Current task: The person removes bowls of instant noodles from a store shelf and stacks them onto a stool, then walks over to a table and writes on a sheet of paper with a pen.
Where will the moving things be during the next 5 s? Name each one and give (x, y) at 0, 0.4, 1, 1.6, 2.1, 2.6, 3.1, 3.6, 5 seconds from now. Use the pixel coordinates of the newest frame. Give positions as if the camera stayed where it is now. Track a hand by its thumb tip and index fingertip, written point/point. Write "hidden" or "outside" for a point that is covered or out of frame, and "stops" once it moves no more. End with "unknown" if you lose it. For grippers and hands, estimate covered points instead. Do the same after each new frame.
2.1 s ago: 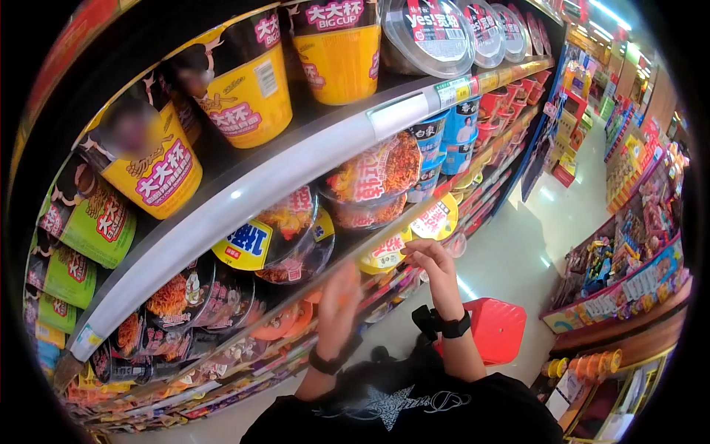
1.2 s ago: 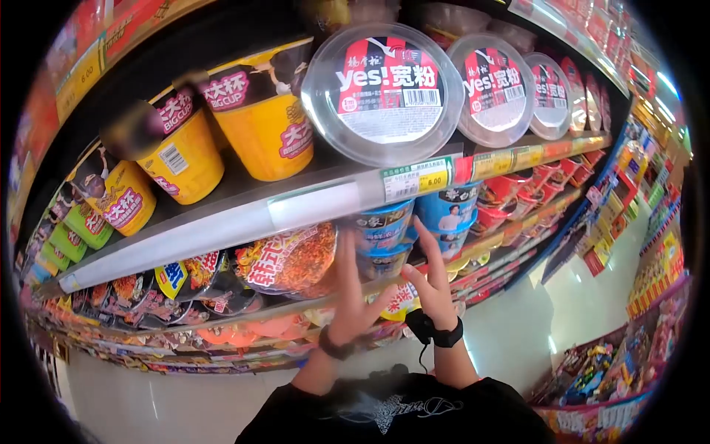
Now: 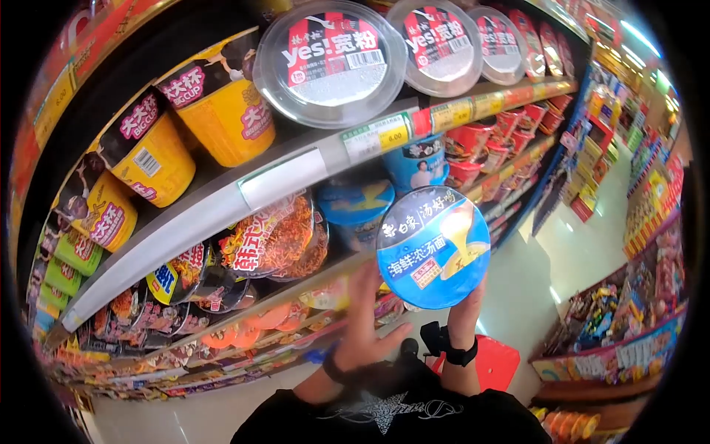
blue instant noodle bowl: (433, 249) (478, 312) (557, 354) (509, 385) (478, 379) stops
blue instant noodle bowl: (357, 211) (357, 211) (357, 211) (357, 211) (357, 211) (357, 211) (357, 211) (357, 211) (379, 219)
left hand: (409, 323)/(377, 259) (433, 376)/(425, 308) (538, 387)/(546, 338) (519, 385)/(514, 379) (477, 382)/(474, 376) (472, 359)/(470, 348) (443, 370)/(437, 354) (400, 309)/(381, 283) (399, 283)/(342, 241)
right hand: (479, 287)/(476, 252) (503, 357)/(510, 321) (559, 388)/(576, 370) (521, 395)/(521, 389) (491, 393)/(491, 386) (504, 380)/(500, 375) (511, 370)/(504, 359) (468, 321)/(464, 293) (406, 274)/(411, 246)

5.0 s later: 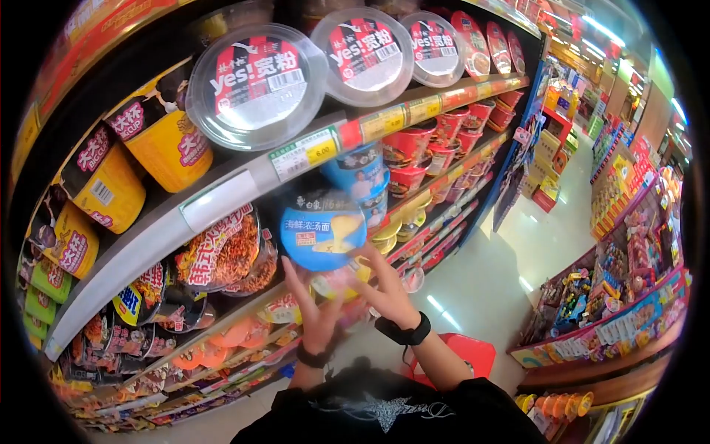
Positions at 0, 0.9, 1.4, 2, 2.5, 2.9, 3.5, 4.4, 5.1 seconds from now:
blue instant noodle bowl: (323, 231) (488, 313) (477, 370) (463, 376) (457, 377) stops
blue instant noodle bowl: (355, 170) (355, 170) (355, 170) (355, 170) (355, 170) (355, 170) (355, 170) (371, 185) (517, 272)
left hand: (343, 292)/(285, 255) (483, 334)/(477, 307) (475, 367)/(473, 361) (466, 369)/(462, 367) (459, 334)/(455, 328) (431, 284)/(425, 265) (349, 219)/(326, 186) (360, 234)/(330, 198) (497, 304)/(487, 261)
right hand: (350, 283)/(353, 255) (518, 330)/(520, 317) (500, 377)/(499, 374) (480, 386)/(479, 382) (489, 349)/(493, 346) (470, 301)/(469, 291) (392, 218)/(398, 187) (400, 228)/(413, 189) (526, 310)/(537, 286)

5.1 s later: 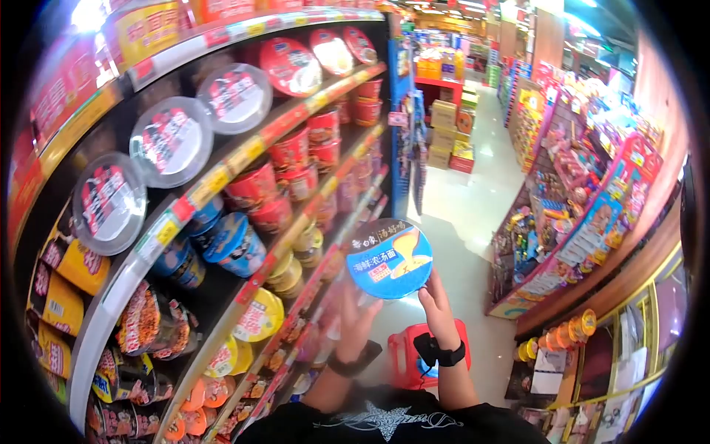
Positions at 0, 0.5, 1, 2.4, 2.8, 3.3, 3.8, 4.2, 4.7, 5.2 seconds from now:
blue instant noodle bowl: hidden hidden hidden (434, 350) (432, 316) hidden hidden hidden hidden hidden
blue instant noodle bowl: (431, 364) (431, 364) (431, 364) (434, 363) (434, 329) hidden hidden hidden hidden hidden
blue instant noodle bowl: (389, 260) (482, 289) (467, 338) (442, 365) (442, 324) stops
blue instant noodle bowl: (236, 245) (236, 245) (236, 245) (236, 245) (236, 245) (236, 245) (236, 245) (236, 245) (229, 245) (268, 256)
left hand: (377, 299)/(351, 262) (460, 309)/(452, 284) (444, 335)/(439, 333) (427, 347)/(426, 351) (426, 309)/(423, 320) (408, 310)/(404, 317) (356, 311)/(335, 293) (269, 307)/(244, 287) (226, 281)/(204, 262) (256, 286)/(238, 266)
right hand: (417, 291)/(425, 262) (495, 310)/(498, 293) (481, 344)/(480, 341) unknown

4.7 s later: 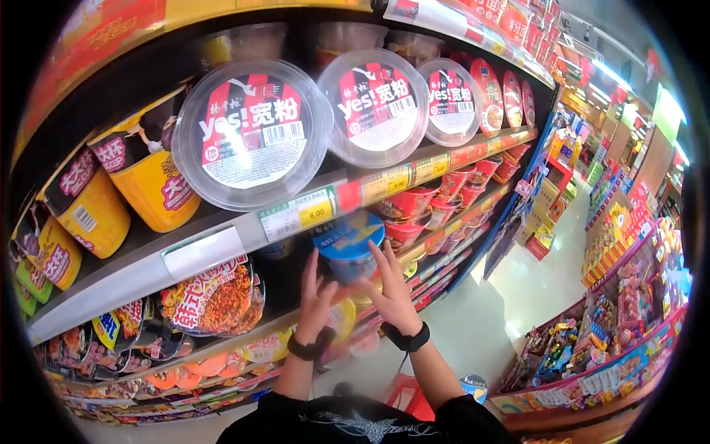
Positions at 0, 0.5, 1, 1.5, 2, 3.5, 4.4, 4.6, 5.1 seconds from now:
blue instant noodle bowl: (351, 245) (396, 285) (512, 354) (507, 389) (492, 391) (490, 400) stops
blue instant noodle bowl: (274, 217) (274, 217) (274, 217) (274, 217) (274, 217) (274, 217) hidden hidden (279, 233)
blue instant noodle bowl: (277, 249) (277, 249) (277, 249) (277, 249) (277, 249) (277, 249) (277, 249) (277, 249) (295, 259)
left hand: (332, 285)/(314, 250) (378, 314)/(361, 279) (489, 371)/(487, 343) (492, 382)/(488, 381) (479, 384)/(472, 384) (314, 320)/(313, 297) (278, 329)/(277, 309) (302, 317)/(294, 287) (295, 238)/(258, 220)
right hand: (363, 280)/(375, 245) (434, 323)/(447, 288) (532, 383)/(536, 362) (528, 403)/(527, 391) (509, 402)/(506, 394) (392, 318)/(383, 304) (285, 243)/(278, 244) (284, 240)/(278, 242) (288, 217)/(286, 222)

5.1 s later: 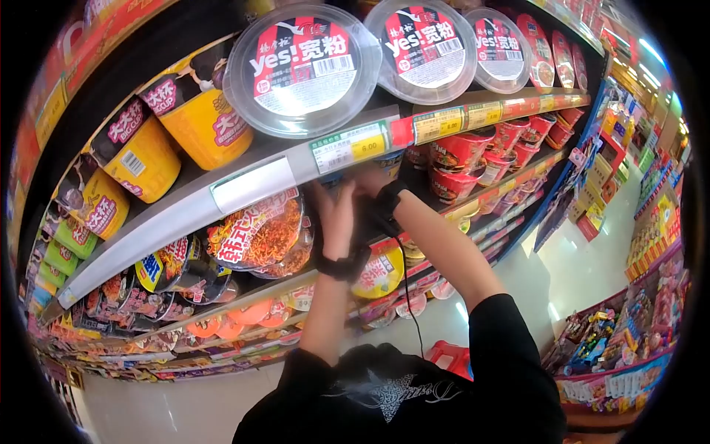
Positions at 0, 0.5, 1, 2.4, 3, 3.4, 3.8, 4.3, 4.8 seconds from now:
blue instant noodle bowl: (332, 178) (354, 189) (385, 190) (544, 365) (546, 365) (538, 371) stops
blue instant noodle bowl: (345, 202) (366, 217) hidden (352, 203) (352, 203) (352, 203) (352, 203) (352, 203) (358, 209)
left hand: (348, 181)/(311, 165) (362, 214)/(311, 187) (394, 232)/(338, 196) (544, 364)/(538, 348) (542, 354)/(533, 329) (543, 329)/(528, 293) (478, 281)/(447, 250) (359, 233)/(316, 216) (350, 221)/(320, 206)
right hand: (341, 163)/(339, 169) (392, 204)/(396, 213) (419, 231)/(423, 177) (547, 382)/(551, 374) (556, 380)/(567, 371) (574, 369)/(590, 357) (534, 327)/(550, 307) (436, 252)/(445, 228) (385, 211)/(393, 188)

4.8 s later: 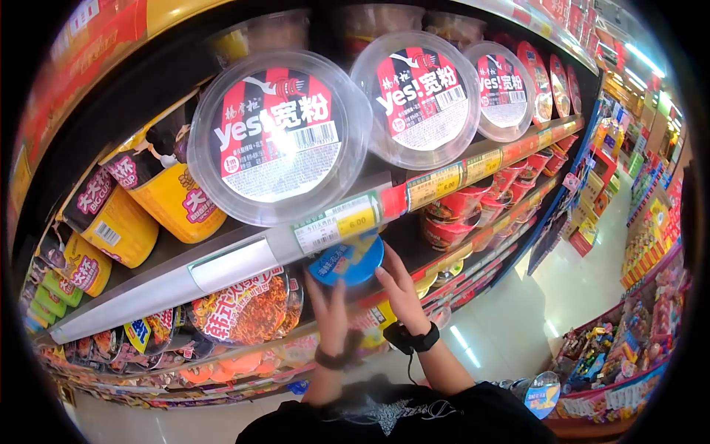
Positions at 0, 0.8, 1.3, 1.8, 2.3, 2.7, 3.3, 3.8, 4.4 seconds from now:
blue instant noodle bowl: (347, 262) (494, 311) (586, 388) (571, 393) stops
left hand: (339, 281)/(308, 263) (489, 352)/(467, 310) (571, 414)/(575, 376) (559, 402)/(564, 375) (552, 404)/(554, 379) (554, 405)/(555, 381) (548, 397)/(551, 364) (519, 371)/(508, 328) (374, 259)/(375, 231)
right hand: (376, 271)/(384, 243) (517, 361)/(543, 320) (584, 425)/(604, 401) (576, 426)/(586, 407) (571, 420)/(575, 407) (575, 419)/(577, 407) (590, 431)/(605, 418) (560, 411)/(572, 393) (435, 274)/(436, 243)

